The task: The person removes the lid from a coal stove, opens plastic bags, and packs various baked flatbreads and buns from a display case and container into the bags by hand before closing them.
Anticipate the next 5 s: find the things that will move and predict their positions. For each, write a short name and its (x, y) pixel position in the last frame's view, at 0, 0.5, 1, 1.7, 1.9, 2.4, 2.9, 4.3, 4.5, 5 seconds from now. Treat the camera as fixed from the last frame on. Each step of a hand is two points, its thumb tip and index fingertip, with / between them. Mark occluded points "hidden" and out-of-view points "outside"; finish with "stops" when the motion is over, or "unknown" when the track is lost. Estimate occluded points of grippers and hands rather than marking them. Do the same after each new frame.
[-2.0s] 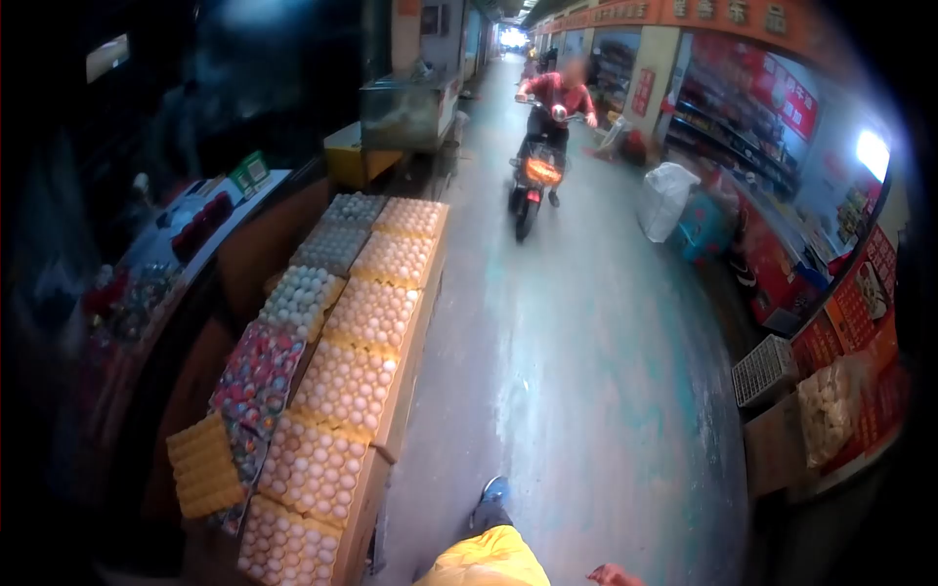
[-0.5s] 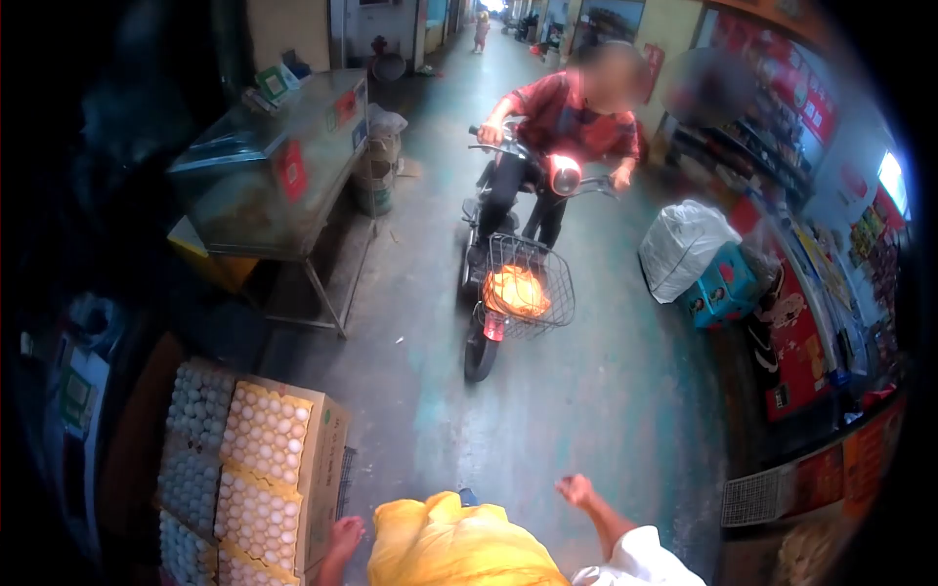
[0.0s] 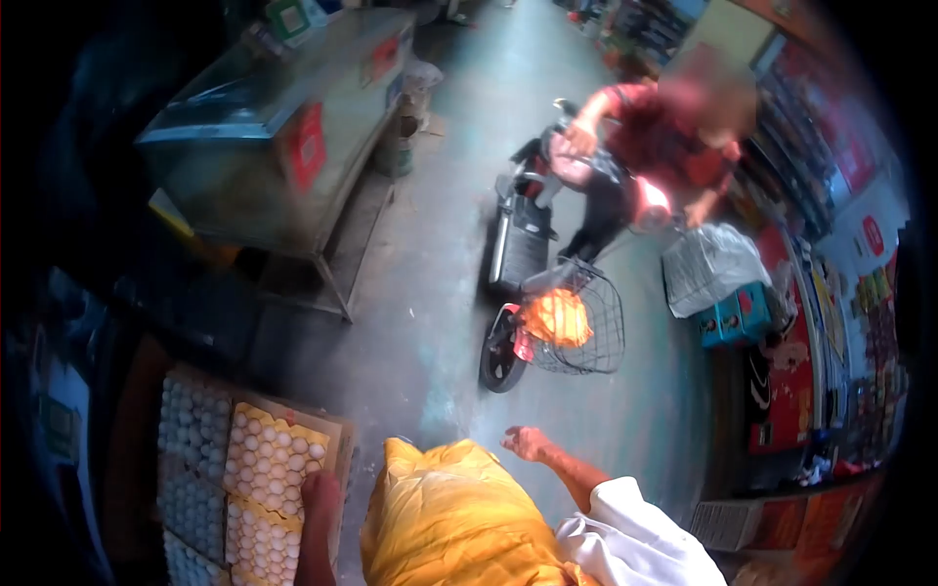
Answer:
left hand: (322, 473)/(329, 475) (275, 367)/(282, 369) (200, 320)/(202, 322) (138, 242)/(138, 248) (128, 260)/(128, 268) (113, 292)/(117, 303) (106, 280)/(110, 289) (130, 125)/(131, 128) (134, 118)/(136, 121) (152, 105)/(158, 101)
right hand: (503, 441)/(511, 432) (497, 380)/(499, 374) (379, 284)/(387, 285) (268, 259)/(279, 266) (254, 244)/(262, 252) (227, 242)/(233, 248) (204, 238)/(209, 244) (92, 271)/(94, 279) (96, 270)/(98, 276) (80, 252)/(79, 254)

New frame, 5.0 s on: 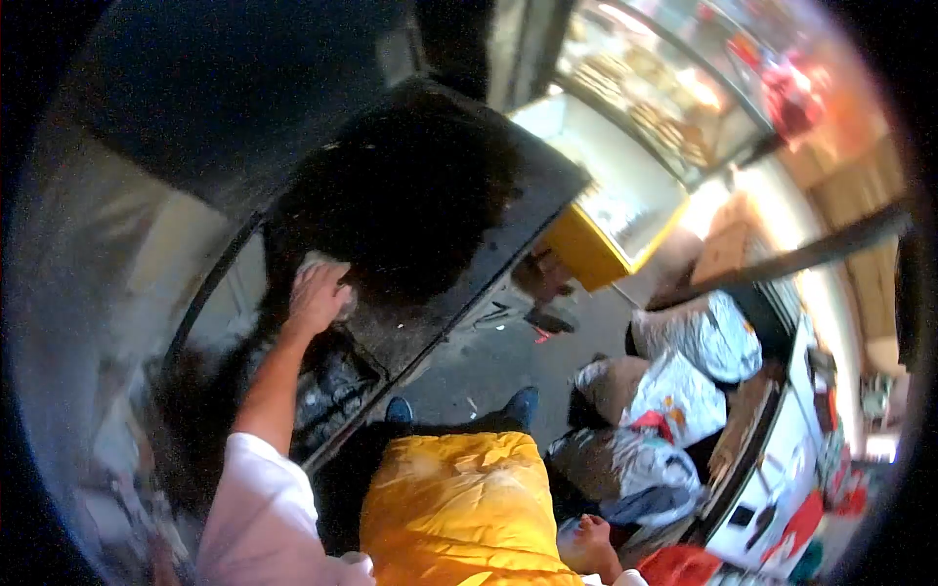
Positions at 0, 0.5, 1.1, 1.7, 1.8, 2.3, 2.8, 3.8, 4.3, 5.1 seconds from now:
black metal stove lid: (418, 220) (415, 233) (332, 294) (298, 345) (297, 347) (296, 334) (296, 334) hidden hidden hidden
grey-brown rag: (328, 284) (324, 299) (258, 376) (225, 429) (225, 430) (220, 432) hidden hidden hidden hidden
stack of clear plastic bags: (790, 475) (790, 475) (790, 475) (790, 475) (790, 475) (790, 475) (790, 475) (790, 475) (790, 475) (802, 446)
left hand: (346, 288)/(343, 268) (334, 289)/(329, 289) (260, 368)/(256, 369) (223, 410)/(222, 411) (221, 411)/(222, 416) (223, 382)/(222, 396) (446, 460)/(432, 469) (549, 360)/(539, 359) (593, 348)/(586, 351) (730, 382)/(724, 379)
right hand: (582, 515)/(578, 519) (499, 563)/(506, 561) (501, 515)/(505, 513) (512, 519)/(517, 517) (515, 523)/(520, 523) (507, 539)/(511, 539) (577, 516)/(582, 509) (717, 477)/(720, 478) (787, 475)/(795, 480) (787, 453)/(785, 453)

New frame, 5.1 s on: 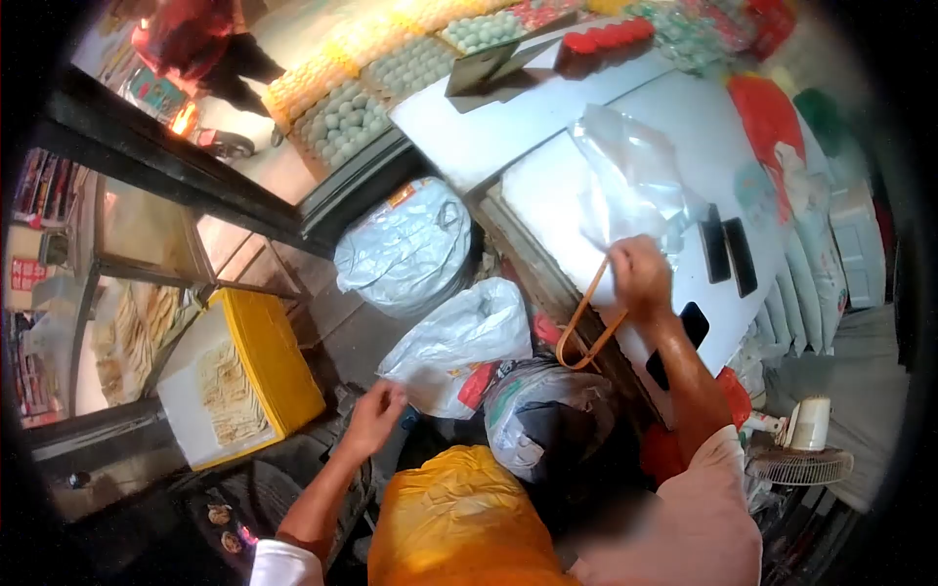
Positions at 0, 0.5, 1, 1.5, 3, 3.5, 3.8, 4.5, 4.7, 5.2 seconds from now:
bamboo tongs: (591, 319) (605, 338) (594, 330) hidden hidden hidden hidden hidden hidden hidden
stack of clear plastic bags: (633, 183) (602, 204) (646, 175) (635, 200) (635, 200) (635, 200) (635, 200) hidden hidden hidden
clear plastic bag: hidden hidden (428, 274) (422, 372) (263, 371) (269, 376) (258, 360) stops
clear plastic bag: hidden hidden (428, 268) (349, 401) (437, 441) (214, 436) (196, 446) (200, 427) (210, 443) (221, 464)
left hand: (402, 399)/(399, 396) (545, 260)/(541, 269) (369, 311)/(380, 296) (347, 462)/(359, 444) (240, 425)/(250, 426) (213, 421)/(217, 414) (180, 435)/(185, 421) (192, 423)/(200, 422) (196, 438)/(207, 440) (221, 455)/(223, 452)
right hand: (620, 252)/(618, 253) (551, 311)/(554, 298) (607, 217)/(621, 202) (344, 410)/(347, 397) (434, 422)/(433, 429) (216, 445)/(228, 450) (183, 427)/(192, 428) (185, 409)/(189, 413) (195, 420)/(201, 426) (220, 480)/(223, 471)

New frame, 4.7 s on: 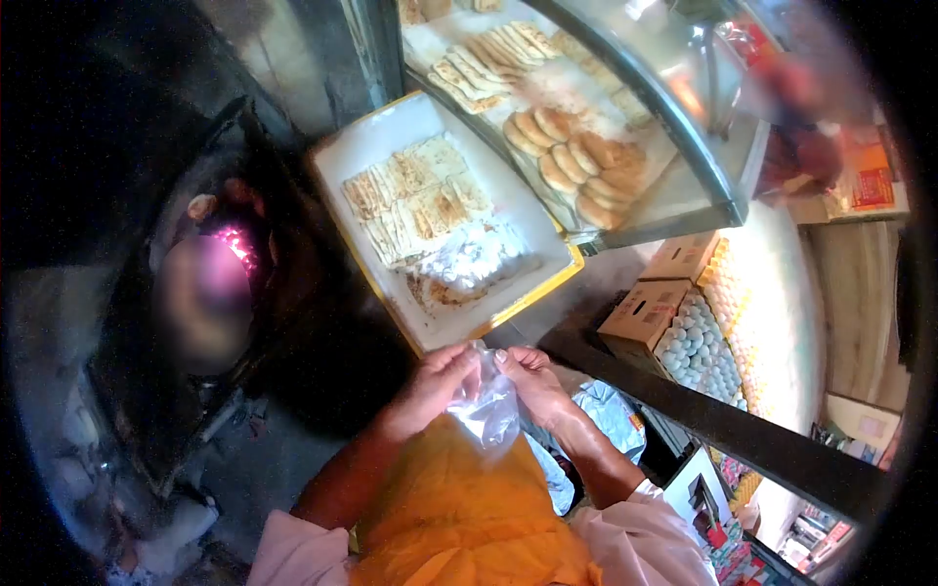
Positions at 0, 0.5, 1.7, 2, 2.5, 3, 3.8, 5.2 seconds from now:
clear plastic bag: (485, 406) (441, 400) (490, 290) (483, 283) (482, 279) (486, 278) (481, 279) (456, 93)
left hand: (469, 355)/(474, 379) (429, 358)/(426, 349) (454, 310)/(450, 296) (450, 305)/(443, 289) (451, 304)/(446, 286) (454, 303)/(449, 286) (454, 300)/(450, 288) (489, 94)/(489, 82)
right hand: (500, 358)/(495, 372) (459, 459)/(468, 453) (459, 97)/(474, 82) (470, 90)/(489, 88) (455, 109)/(462, 81) (455, 86)/(474, 68) (475, 71)/(496, 66) (484, 60)/(501, 51)

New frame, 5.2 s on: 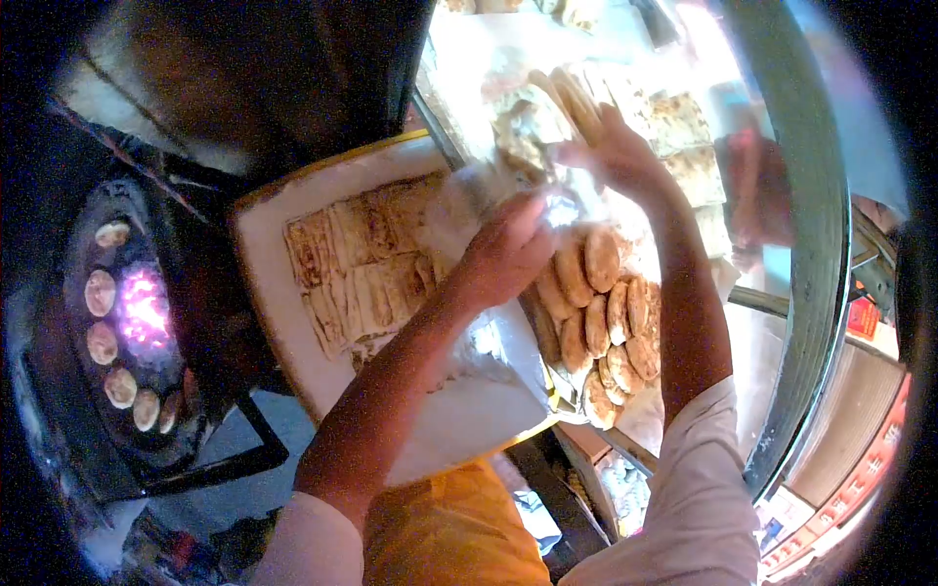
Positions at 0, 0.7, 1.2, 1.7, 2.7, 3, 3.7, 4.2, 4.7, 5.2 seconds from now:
clear plastic bag: (491, 198) (410, 379) hidden hidden hidden (859, 464) hidden hidden hidden hidden
stack of rectangular flatbreads: (542, 125) (596, 333) outside hidden hidden hidden hidden hidden hidden hidden
left hand: (547, 229)/(555, 199) (349, 402)/(361, 367) unknown
right hand: (559, 143)/(584, 121) (591, 307)/(628, 233) outside unknown

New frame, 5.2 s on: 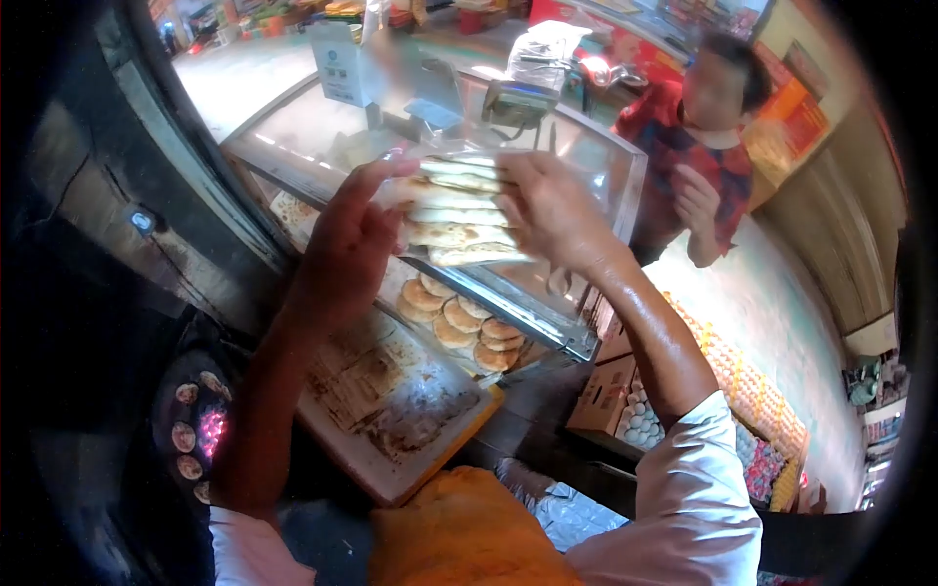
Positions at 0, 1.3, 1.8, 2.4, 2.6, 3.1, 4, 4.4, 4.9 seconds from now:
clear plastic bag: (462, 205) (461, 210) (449, 210) (474, 206) (471, 201) (468, 199) (433, 237) (438, 238) (439, 224)
stack of rectangular flatbreads: (462, 212) (465, 216) (448, 220) (473, 218) (475, 215) (469, 209) (436, 254) (437, 247) (443, 235)
single rectangular flatbread: hidden hidden hidden hidden hidden hidden (444, 489) (331, 392) (331, 392)
left hand: (393, 212)/(411, 162) (398, 214)/(411, 173) (390, 233)/(408, 189) (411, 226)/(431, 177) (407, 220)/(425, 170) (395, 235)/(410, 183) (369, 236)/(385, 201) (369, 262)/(386, 222) (383, 258)/(398, 210)
right hand: (513, 195)/(506, 163) (447, 425)/(439, 388) (489, 290)/(480, 254) (508, 181)/(502, 166) (509, 176)/(501, 160) (506, 164)/(506, 147) (467, 467)/(459, 458) (404, 424)/(405, 396) (476, 305)/(489, 262)

